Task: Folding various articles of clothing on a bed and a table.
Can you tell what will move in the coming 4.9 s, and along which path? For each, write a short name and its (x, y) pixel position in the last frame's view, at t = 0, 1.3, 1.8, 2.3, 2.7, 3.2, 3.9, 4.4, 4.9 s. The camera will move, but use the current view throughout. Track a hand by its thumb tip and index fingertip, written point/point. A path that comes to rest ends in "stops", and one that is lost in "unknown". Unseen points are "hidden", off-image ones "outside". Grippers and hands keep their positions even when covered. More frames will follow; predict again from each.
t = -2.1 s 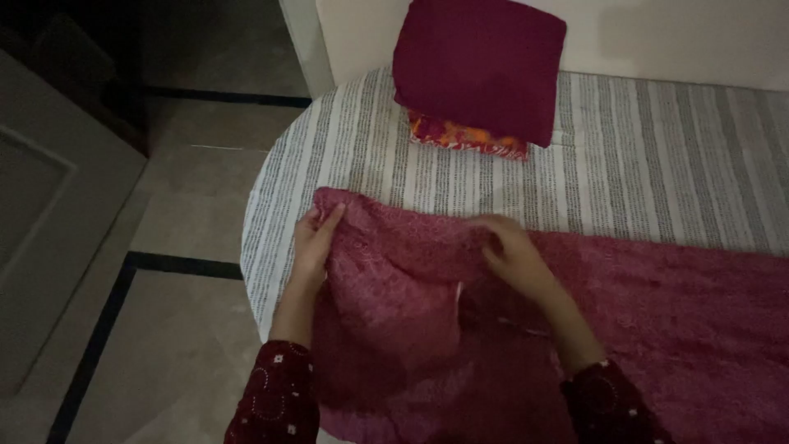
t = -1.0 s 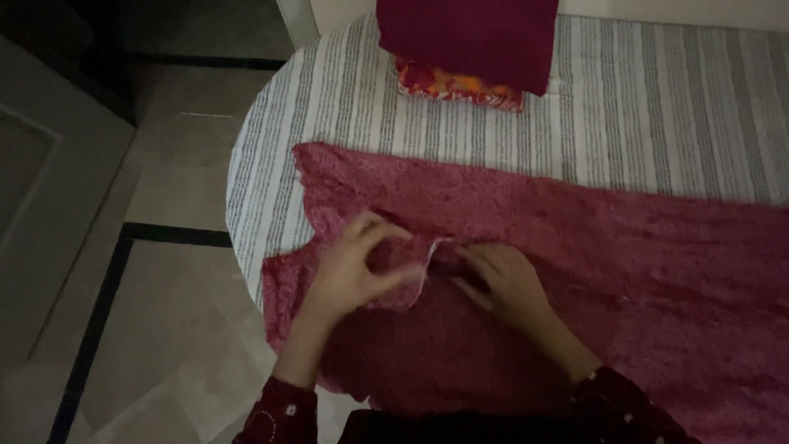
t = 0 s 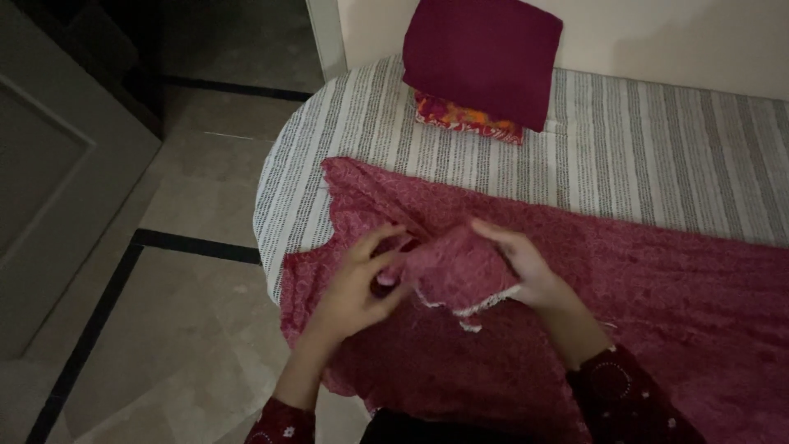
pink patterned long-sleeved tunic: (561, 327) (549, 309) (551, 322) (553, 326) (560, 324) (564, 329) (595, 325) (598, 337) (596, 343)
left hand: (414, 293)/(413, 256) (342, 229)/(355, 218) (355, 218)/(370, 198) (403, 264)/(415, 242) (397, 214)/(402, 204) (455, 255)/(451, 241) (427, 271)/(435, 225) (397, 268)/(409, 260) (449, 286)/(459, 270)
right hand: (478, 294)/(460, 229) (500, 236)/(481, 241) (600, 265)/(566, 255) (592, 306)/(625, 251) (677, 281)/(665, 263) (589, 289)/(600, 280) (646, 251)/(655, 213) (624, 303)/(633, 245) (614, 307)/(635, 300)

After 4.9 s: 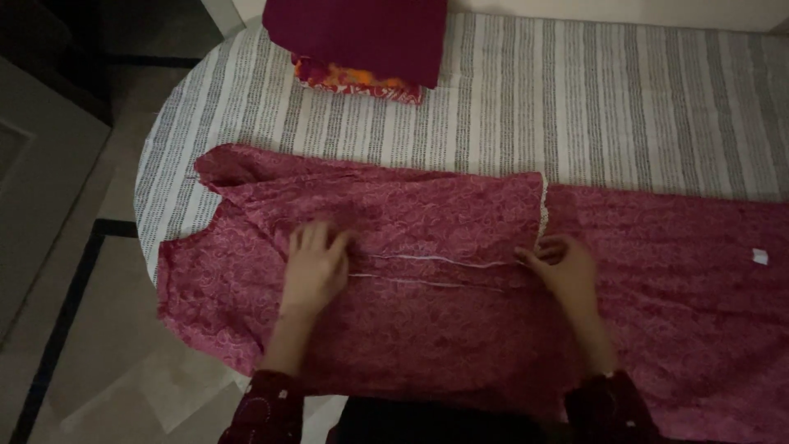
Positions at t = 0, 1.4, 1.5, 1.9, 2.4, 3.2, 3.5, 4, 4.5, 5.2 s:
pink patterned long-sleeved tunic: (493, 290) (498, 281) (496, 279) (493, 276) (487, 273) (472, 285) (474, 283) (477, 280) (477, 285) (443, 286)
left hand: (339, 250)/(348, 233) (338, 231)/(342, 216) (362, 244)/(357, 209) (303, 203)/(308, 187) (282, 162)/(275, 156) (370, 225)/(371, 204) (391, 264)/(396, 249) (391, 258)/(391, 249) (362, 236)/(328, 191) (343, 210)/(318, 168)
right hand: (518, 252)/(544, 242) (520, 266)/(528, 197) (517, 272)/(528, 189) (521, 280)/(516, 198) (523, 280)/(513, 186) (536, 240)/(563, 212) (525, 264)/(536, 248) (515, 264)/(512, 255) (452, 249)/(481, 202) (449, 231)/(475, 197)

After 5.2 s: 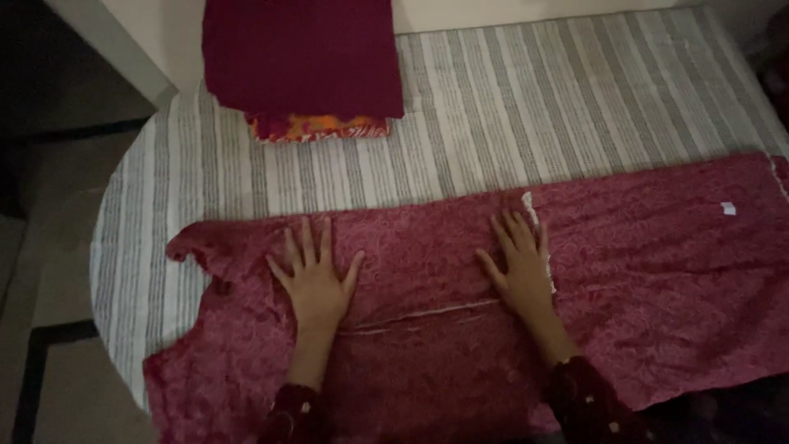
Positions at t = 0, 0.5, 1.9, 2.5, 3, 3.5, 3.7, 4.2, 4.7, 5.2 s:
pink patterned long-sleeved tunic: (487, 314) (502, 318) (568, 333) (583, 323) (523, 260) (544, 254) (556, 258) (569, 248) (535, 255) (519, 255)
left hand: (360, 258)/(323, 220) (496, 322)/(499, 294) (660, 429)/(707, 404) (668, 317)/(663, 299) (610, 237)/(598, 226) (602, 208)/(584, 190) (600, 209)/(576, 199) (612, 219)/(624, 188) (546, 273)/(532, 250) (627, 224)/(623, 187)
right hand: (476, 255)/(494, 215) (519, 258)/(528, 238) outside outside outside (788, 188)/outside outside (766, 220)/outside (641, 257)/(626, 237) (737, 214)/(770, 187)

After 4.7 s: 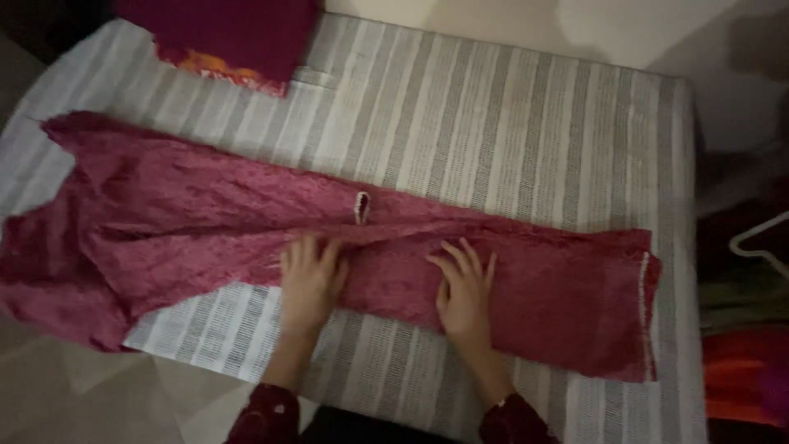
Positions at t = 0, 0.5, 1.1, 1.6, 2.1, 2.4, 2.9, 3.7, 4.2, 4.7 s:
pink patterned long-sleeved tunic: (333, 241) (335, 240) (345, 248) (352, 244) (339, 245) (332, 238) (338, 242) (357, 243) (363, 242) (323, 242)
left hand: (341, 261)/(333, 236) (445, 243)/(451, 207) (441, 232)/(459, 203) (435, 227)/(442, 213) (432, 238)/(440, 213) (425, 221)/(432, 201) (444, 222)/(446, 205) (434, 226)/(448, 201) (363, 277)/(360, 253) (192, 316)/(180, 307)
right hand: (444, 277)/(431, 253) (561, 268)/(599, 251) (628, 253)/(659, 246) (664, 264)/(698, 255) (668, 269)/(680, 259) (717, 301)/(724, 300) (656, 270)/(671, 269) (562, 279)/(603, 249) (424, 285)/(426, 264) (314, 265)/(321, 250)

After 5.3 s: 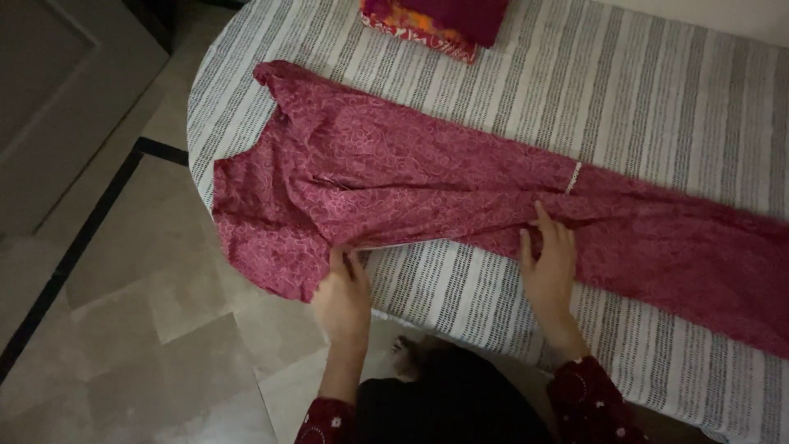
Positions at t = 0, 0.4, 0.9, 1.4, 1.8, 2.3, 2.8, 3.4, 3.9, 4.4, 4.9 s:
pink patterned long-sleeved tunic: (524, 210) (535, 211) (533, 218) (528, 224) (503, 218) (506, 223) (525, 236) (553, 249) (534, 233) (530, 213) (505, 198)
left hand: (355, 255)/(346, 256) (352, 207)/(345, 198) (395, 137)/(363, 107) (465, 187)/(443, 151) (492, 216)/(496, 180) (572, 271)/(593, 238) (706, 327)/(722, 286) (768, 347)/(783, 296) (706, 317)/(723, 263) (440, 180)/(438, 151) (284, 205)/(254, 203)
right hand: (523, 230)/(539, 202) (532, 223)/(556, 189) (518, 220)/(557, 179) (513, 228)/(543, 194) (550, 238)/(563, 204) (600, 265)/(645, 241) (751, 345)/outside (788, 317)/outside (711, 307)/(749, 301) (457, 223)/(482, 194) (350, 197)/(370, 169)

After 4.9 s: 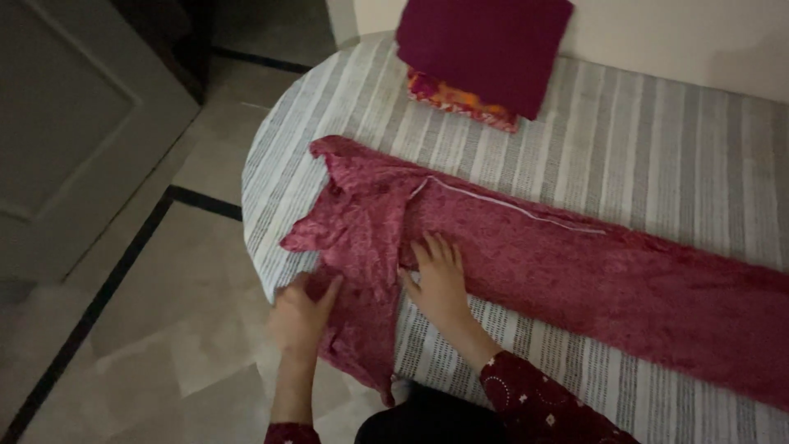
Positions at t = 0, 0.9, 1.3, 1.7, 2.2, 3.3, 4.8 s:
pink patterned long-sleeved tunic: (555, 271) (513, 251) (519, 263) (517, 264) (541, 286) (547, 288) (552, 274)
left hand: (337, 280)/(308, 278) (286, 243)/(266, 230) (256, 206)/(255, 199) (327, 201)/(333, 211) (395, 222)/(387, 220) (441, 273)/(438, 266) (335, 242)/(330, 241)
right hand: (400, 269)/(416, 241) (427, 148)/(399, 156) (423, 198)/(400, 207) (407, 237)/(408, 222) (491, 244)/(491, 254) (556, 282)/(605, 243) (459, 276)/(470, 235)

